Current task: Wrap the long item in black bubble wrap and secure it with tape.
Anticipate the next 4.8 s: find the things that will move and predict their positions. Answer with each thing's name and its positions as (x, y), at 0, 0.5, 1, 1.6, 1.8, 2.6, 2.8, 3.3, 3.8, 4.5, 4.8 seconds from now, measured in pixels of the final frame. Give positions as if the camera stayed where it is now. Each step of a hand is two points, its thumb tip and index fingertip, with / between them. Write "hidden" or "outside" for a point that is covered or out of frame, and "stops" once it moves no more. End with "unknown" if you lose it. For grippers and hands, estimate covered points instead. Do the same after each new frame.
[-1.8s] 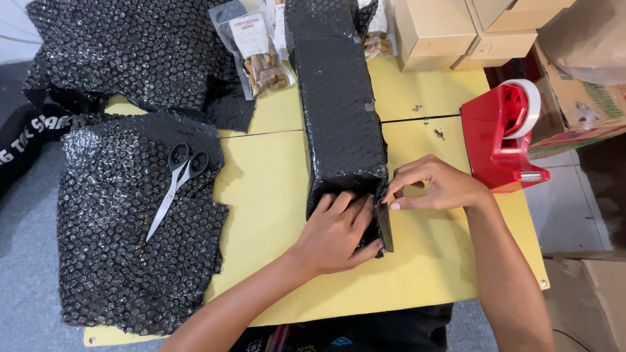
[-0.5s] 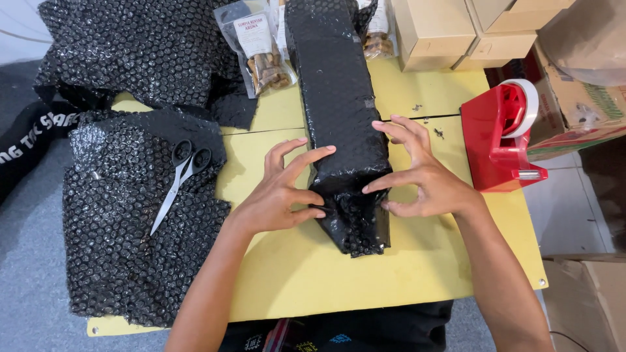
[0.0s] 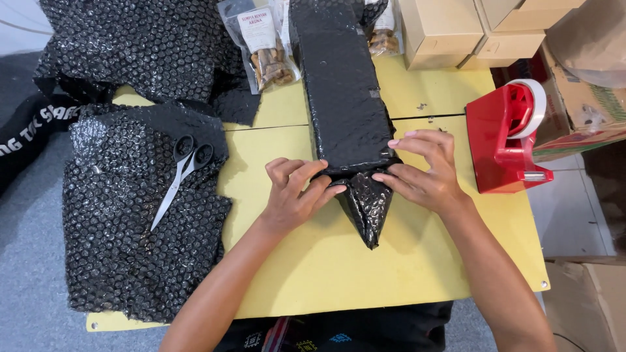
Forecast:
left hand: (341, 186)/(327, 182) (330, 185)/(333, 181) (356, 183)/(336, 181) (340, 178)/(330, 179) (339, 169)/(324, 157) (355, 202)/(358, 183) (359, 216)/(382, 209) (367, 213)/(375, 194) (350, 200)/(357, 189) (347, 195)/(339, 191) (334, 199)/(340, 181)
right hand: (374, 173)/(390, 172) (374, 176)/(389, 172) (372, 168)/(388, 150) (370, 163)/(387, 143) (370, 160)/(388, 140) (369, 159)/(388, 138) (368, 160)/(388, 139) (368, 159)/(388, 138) (370, 212)/(365, 178) (377, 199)/(374, 173) (386, 185)/(382, 152)

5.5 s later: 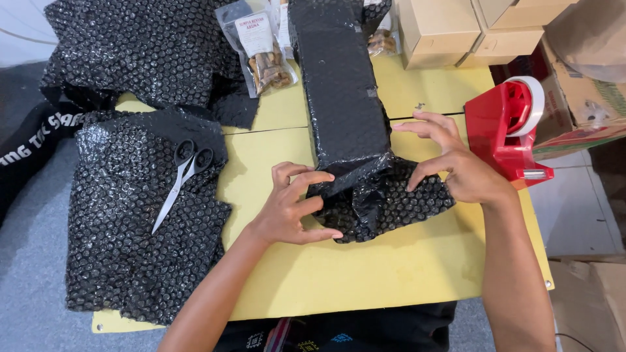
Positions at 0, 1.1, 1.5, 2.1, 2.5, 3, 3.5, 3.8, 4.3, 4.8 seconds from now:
long box in black bubble wrap: (342, 98) (348, 81) (339, 78) stops
left hand: (346, 234)/(317, 213) (325, 152)/(308, 113) (327, 155)/(306, 117) (324, 181)/(325, 181) (319, 196)/(316, 201) (316, 203)/(318, 203) (368, 250)/(364, 245) (391, 239)/(370, 211) (374, 261)/(385, 235) (335, 196)/(335, 179)
right hand: (444, 172)/(406, 190) (380, 138)/(383, 100) (372, 139)/(388, 100) (377, 175)/(368, 180) (344, 193)/(364, 181) (373, 199)/(366, 201) (421, 136)/(418, 142) (410, 135)/(405, 145) (409, 138)/(398, 151) (397, 164)/(388, 169)

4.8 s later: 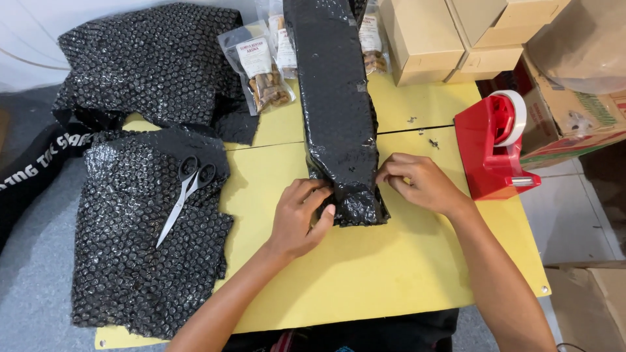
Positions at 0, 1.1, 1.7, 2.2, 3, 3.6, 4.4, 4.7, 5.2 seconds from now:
left hand: (332, 207)/(332, 190) (331, 205)/(326, 194) (338, 205)/(340, 205) (331, 205)/(336, 206) (331, 195)/(338, 190) (329, 194)/(332, 190) (322, 234)/(310, 215) (322, 214)/(320, 209) (317, 216)/(322, 213)
right hand: (390, 174)/(382, 179) (360, 205)/(367, 188) (365, 199)/(359, 193) (362, 197)/(345, 184) (346, 200)/(342, 200) (350, 194)/(346, 188) (365, 190)/(351, 192) (356, 195)/(334, 192) (350, 196)/(327, 193)

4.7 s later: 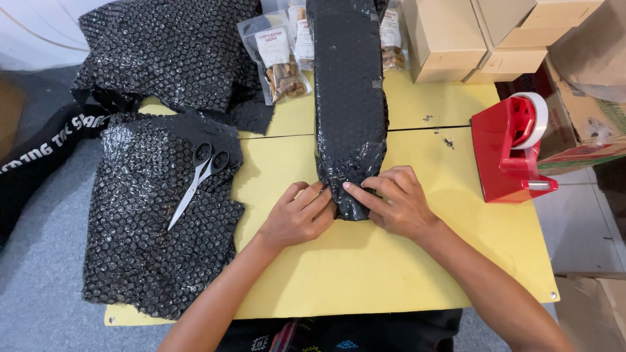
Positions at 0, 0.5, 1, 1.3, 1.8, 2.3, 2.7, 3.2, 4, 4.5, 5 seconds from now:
left hand: (333, 209)/(332, 204) (330, 210)/(334, 208) (336, 203)/(332, 211) (340, 206)/(335, 209) (340, 209)/(334, 213) (344, 208)/(336, 213) (338, 217)/(342, 207) (338, 204)/(337, 202) (335, 188)/(340, 184) (333, 182)/(337, 172) (337, 161)/(335, 158)
right hand: (369, 192)/(347, 188) (363, 193)/(341, 188) (392, 189)/(381, 188) (375, 206)/(368, 190) (364, 212)/(369, 204) (387, 204)/(375, 206) (372, 199)/(354, 192) (372, 202)/(355, 184) (371, 186)/(364, 186) (367, 181)/(380, 169) (369, 161)/(387, 160)

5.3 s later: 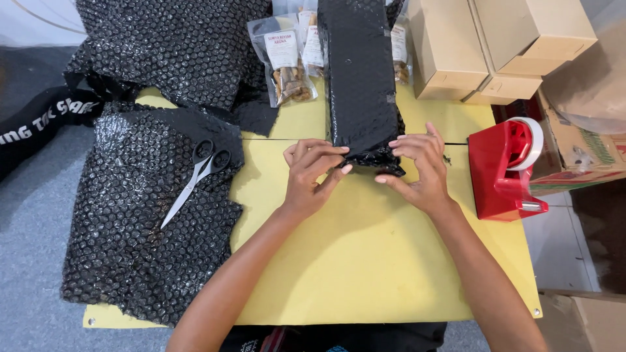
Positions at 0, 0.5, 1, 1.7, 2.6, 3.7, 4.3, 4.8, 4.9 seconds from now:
long box in black bubble wrap: (361, 86) (358, 89) (361, 88) (364, 82) (366, 101) stops
left hand: (351, 166)/(345, 164) (366, 183)/(362, 169) (360, 145)/(352, 139) (368, 174)/(366, 125) (353, 203)/(340, 195) (334, 202)/(328, 206) (338, 208)/(328, 200) (346, 175)/(348, 177) (350, 177)/(351, 179)
right hand: (375, 175)/(394, 155) (373, 175)/(379, 167) (388, 151)/(394, 157) (394, 139)/(402, 147) (376, 194)/(383, 190) (398, 204)/(397, 210) (386, 213)/(389, 223) (392, 210)/(409, 186) (393, 209)/(413, 182)

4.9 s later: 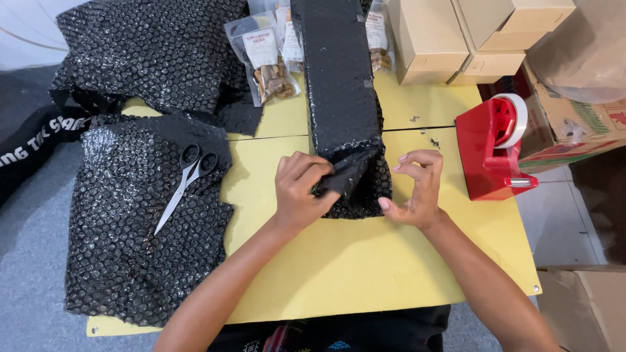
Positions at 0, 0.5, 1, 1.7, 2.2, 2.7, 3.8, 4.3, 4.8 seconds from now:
left hand: (332, 173)/(333, 175) (356, 244)/(353, 240) (377, 276)/(384, 246) (357, 203)/(366, 185) (374, 191)/(359, 173) (367, 218)/(358, 194) (308, 181)/(296, 183) (301, 179)/(303, 181) (310, 182)/(325, 183)
right hand: (377, 201)/(396, 173) (373, 197)/(378, 190) (412, 187)/(411, 181) (400, 165)/(387, 168) (377, 180)/(372, 168) (376, 173)/(368, 158) (319, 169)/(314, 167) (328, 168)/(311, 166) (378, 164)/(351, 164)

